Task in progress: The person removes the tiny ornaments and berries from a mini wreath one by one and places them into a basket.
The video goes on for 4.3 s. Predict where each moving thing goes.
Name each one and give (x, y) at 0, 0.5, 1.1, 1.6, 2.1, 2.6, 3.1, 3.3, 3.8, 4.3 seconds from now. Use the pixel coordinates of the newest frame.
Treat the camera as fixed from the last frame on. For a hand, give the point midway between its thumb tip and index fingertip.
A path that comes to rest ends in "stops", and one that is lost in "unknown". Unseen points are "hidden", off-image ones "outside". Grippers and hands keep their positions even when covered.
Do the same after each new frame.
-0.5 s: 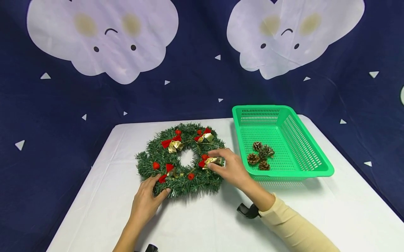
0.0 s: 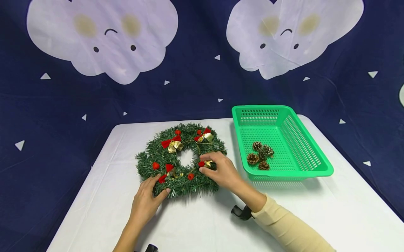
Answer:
small red berry ornament: (191, 176) (191, 176) (191, 176) (191, 176) (190, 176) (191, 176) (192, 175) (192, 174) (193, 172) (195, 169)
right hand: (200, 164) (195, 167) (191, 174) (190, 177) (190, 178) (190, 178) (190, 177) (191, 176) (192, 174) (194, 171)

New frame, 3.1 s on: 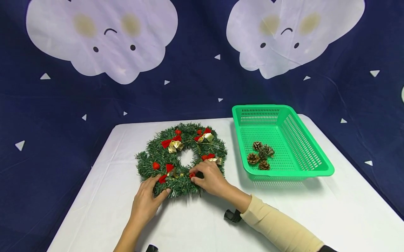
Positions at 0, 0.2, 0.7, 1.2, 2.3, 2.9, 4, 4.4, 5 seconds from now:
small red berry ornament: (192, 175) (192, 174) (193, 172) (196, 169) (219, 155) (233, 151) (254, 147) (261, 144) (266, 143)
right hand: (191, 177) (191, 176) (192, 174) (195, 171) (218, 157) (232, 152) (254, 147) (260, 144) (265, 143)

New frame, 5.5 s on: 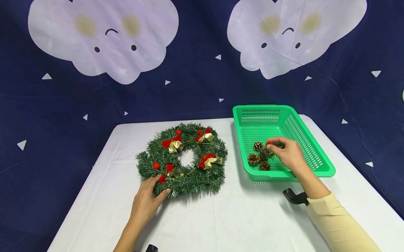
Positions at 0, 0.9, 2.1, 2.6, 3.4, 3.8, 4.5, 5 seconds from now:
right hand: (268, 143) (269, 145) (257, 142) (241, 141) (224, 140) (217, 141) (209, 144) (204, 151)

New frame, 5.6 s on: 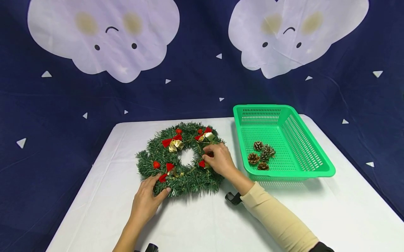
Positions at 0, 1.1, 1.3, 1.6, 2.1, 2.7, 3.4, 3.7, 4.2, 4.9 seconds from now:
small red berry ornament: (206, 155) (208, 155) (208, 154) (207, 152) (207, 148) (220, 143) (242, 143) (250, 142) (257, 142) (265, 143)
right hand: (203, 154) (203, 156) (203, 154) (203, 152) (206, 148) (218, 143) (241, 142) (249, 141) (257, 140) (264, 141)

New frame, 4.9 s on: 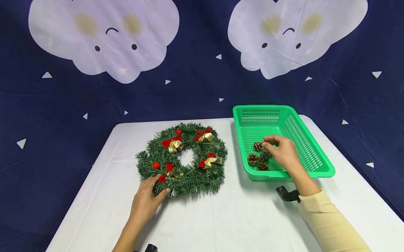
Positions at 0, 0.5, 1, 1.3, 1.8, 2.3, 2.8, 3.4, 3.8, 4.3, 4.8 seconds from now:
small red berry ornament: (264, 143) (267, 145) (267, 146) (261, 163) stops
right hand: (264, 141) (266, 143) (266, 145) (266, 145) (266, 142) (247, 136) (231, 134) (215, 131) (209, 127) (204, 122) (201, 121)

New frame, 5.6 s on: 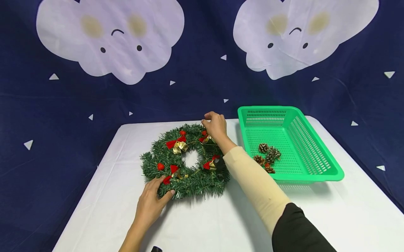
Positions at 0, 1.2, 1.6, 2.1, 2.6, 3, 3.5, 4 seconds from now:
small red berry ornament: (205, 133) (205, 133) (204, 132) (205, 131) (204, 131) (204, 128) (203, 125) (204, 124)
right hand: (203, 118) (204, 129) (203, 130) (203, 132) (203, 132) (203, 128) (202, 125) (204, 122)

